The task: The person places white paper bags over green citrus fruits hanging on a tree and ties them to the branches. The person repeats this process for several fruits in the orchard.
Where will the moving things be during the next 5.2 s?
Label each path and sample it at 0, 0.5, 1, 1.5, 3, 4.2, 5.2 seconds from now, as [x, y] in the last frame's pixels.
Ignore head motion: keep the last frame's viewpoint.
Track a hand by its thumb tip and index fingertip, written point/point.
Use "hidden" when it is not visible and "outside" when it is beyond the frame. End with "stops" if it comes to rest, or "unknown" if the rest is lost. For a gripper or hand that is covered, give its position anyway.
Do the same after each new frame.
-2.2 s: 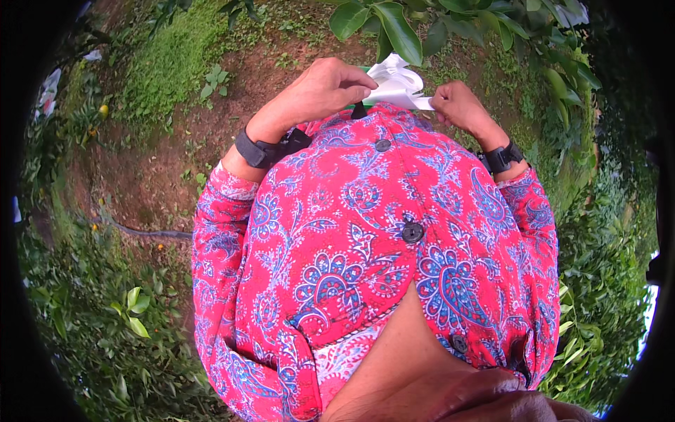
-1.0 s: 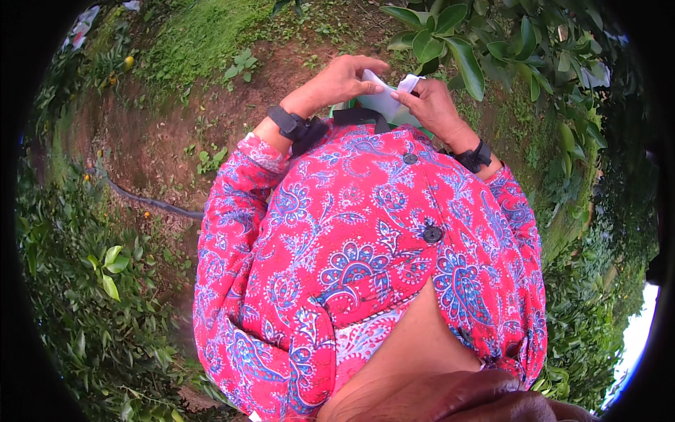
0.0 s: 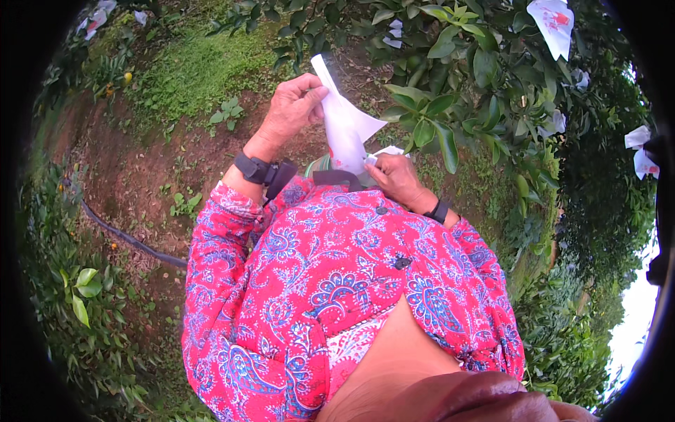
white paper fruit bag with red print: [345, 124] [305, 78] [328, 68] [317, 75] [420, 123] [574, 124] [533, 6]
left hand: [325, 89]/[330, 91] [306, 64]/[302, 60] [312, 90]/[307, 87] [318, 63]/[293, 74] [424, 54]/[412, 18] [602, 90]/[636, 132] unknown
right hand: [367, 168]/[378, 172] [366, 132]/[375, 112] [360, 65]/[358, 63] [340, 73]/[343, 63] [460, 62]/[456, 52] [606, 121]/[610, 129] unknown

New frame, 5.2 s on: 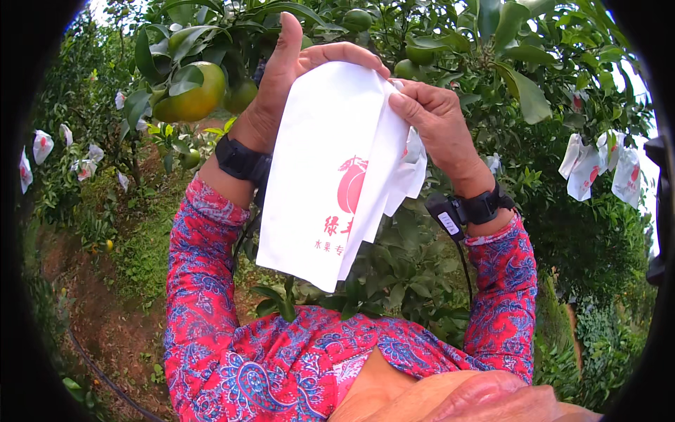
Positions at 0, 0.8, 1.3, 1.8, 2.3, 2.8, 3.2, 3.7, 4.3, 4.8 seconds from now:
white paper fruit bag with red print: [329, 169] [445, 158] [410, 162] [423, 172] [441, 151] [451, 144] [430, 127] [418, 126] [418, 139] [420, 146]
left hand: [282, 14]/[383, 60] [386, 73]/[428, 91] [396, 83]/[423, 88] [410, 111]/[431, 115] [398, 100]/[420, 109] [426, 93]/[435, 99] [420, 76]/[434, 78] [429, 87]/[438, 90] [430, 74]/[436, 80] [440, 80]/[439, 85]
right hand: [393, 97]/[387, 103] [451, 112]/[443, 124] [427, 109]/[429, 118] [434, 129]/[439, 142] [441, 120]/[440, 129] [473, 102]/[469, 103] [469, 89]/[466, 92] [471, 97]/[470, 99] [466, 101]/[469, 95] [467, 104]/[467, 108]

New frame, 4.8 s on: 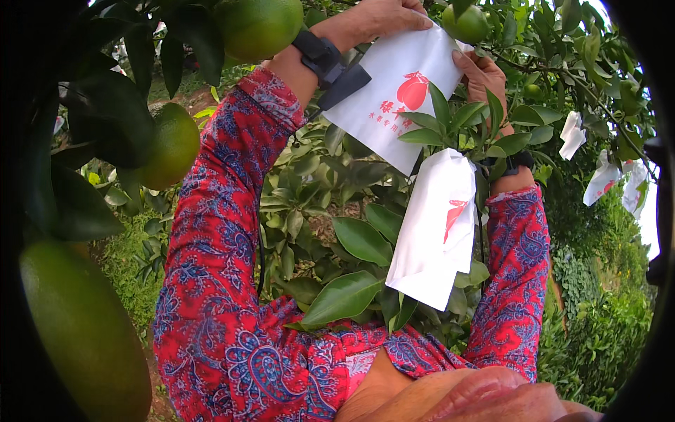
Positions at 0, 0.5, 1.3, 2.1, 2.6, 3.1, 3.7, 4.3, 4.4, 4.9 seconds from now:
white paper fruit bag with red print: [399, 95] [416, 82] [343, 29] outside outside [324, 25] [340, 37] [332, 38] [334, 37] [351, 42]
left hand: [427, 21]/[424, 26] [436, 19]/[435, 27] outside outside outside outside outside outside outside [382, 20]/[369, 20]
right hand: [457, 51]/[456, 54] [460, 46]/[457, 45] [386, 4]/[387, 4] outside outside outside/[363, 0] [391, 5]/[377, 6] [377, 8]/[370, 7] [380, 10]/[374, 9] [386, 12]/[377, 13]

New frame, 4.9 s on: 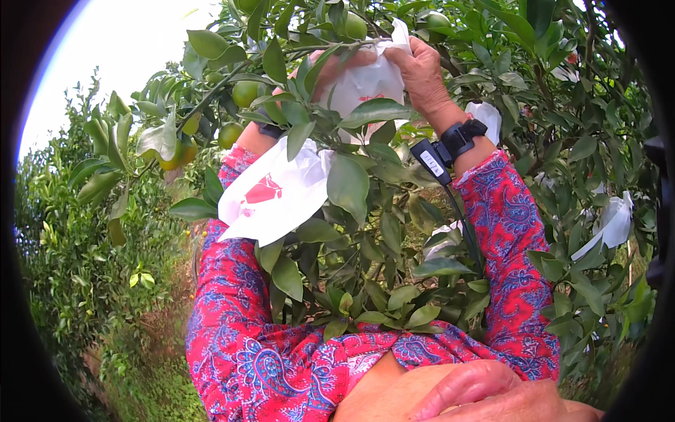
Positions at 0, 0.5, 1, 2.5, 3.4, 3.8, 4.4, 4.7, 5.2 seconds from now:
left hand: [366, 58]/[373, 60] [361, 72]/[370, 50] [339, 46]/[368, 47] [347, 82]/[352, 63] [378, 71]/[375, 57] [380, 79]/[376, 58] [365, 68]/[363, 57] [356, 88]/[353, 55] [363, 68]/[363, 56]
right hand: [386, 47]/[386, 50] [378, 50]/[375, 49] [387, 54]/[388, 46] [372, 90]/[370, 64] [372, 95]/[373, 74] [376, 85]/[376, 71] [377, 60]/[379, 65] [372, 60]/[377, 68] [370, 59]/[376, 69]

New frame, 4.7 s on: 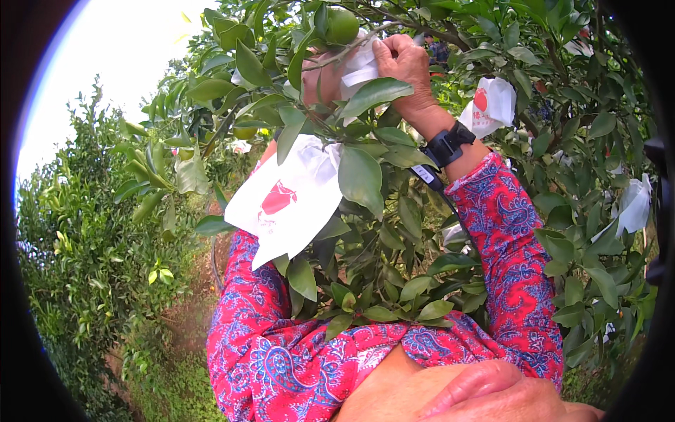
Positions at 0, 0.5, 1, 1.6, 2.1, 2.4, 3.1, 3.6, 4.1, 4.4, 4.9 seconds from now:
white paper fruit bag with red print: [360, 69] [366, 70] [373, 73] [371, 73] [372, 73] [366, 77] [364, 80] [389, 65] [549, 145] [606, 240] [556, 70]
left hand: [361, 74]/[354, 40] [365, 53]/[364, 41] [368, 52]/[367, 40] [362, 56]/[366, 37] [366, 54]/[364, 35] [372, 63]/[368, 46] [372, 78]/[369, 55] [363, 60]/[381, 58] [440, 153]/[459, 151] [438, 161]/[461, 158] [325, 53]/[348, 43]
right hand: [373, 44]/[380, 52] [371, 43]/[379, 53] [373, 51]/[369, 48] [364, 42]/[368, 41] [370, 44]/[371, 42] [370, 44]/[370, 45] [371, 49]/[370, 53] [410, 95]/[408, 92] [578, 153]/[575, 151] [657, 202]/[660, 200] [577, 104]/[556, 116]

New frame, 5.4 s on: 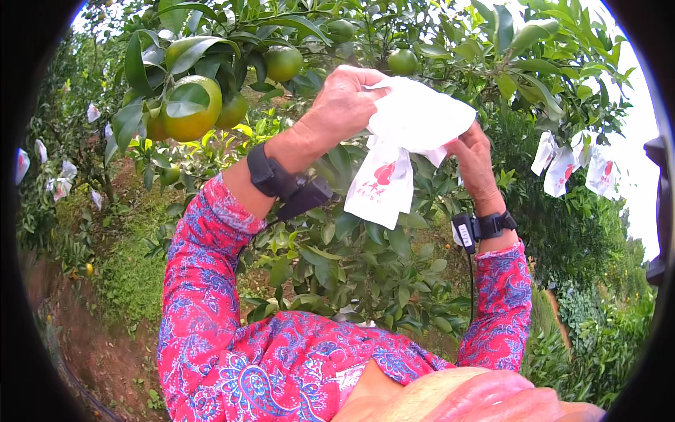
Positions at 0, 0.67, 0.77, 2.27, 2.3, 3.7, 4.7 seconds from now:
white paper fruit bag with red print: [417, 114] [404, 123] [416, 119] [407, 124] [408, 124] [396, 73] [444, 109]
left hand: [390, 97]/[395, 97] [403, 101]/[403, 95] [410, 93]/[410, 90] [418, 94]/[424, 81] [418, 95]/[423, 83] [416, 49]/[429, 54] [420, 98]/[429, 91]
right hand: [453, 137]/[449, 115] [410, 101]/[417, 79] [438, 97]/[446, 78] [458, 87]/[454, 87] [457, 88]/[453, 88] [456, 107]/[451, 99] [473, 120]/[470, 111]

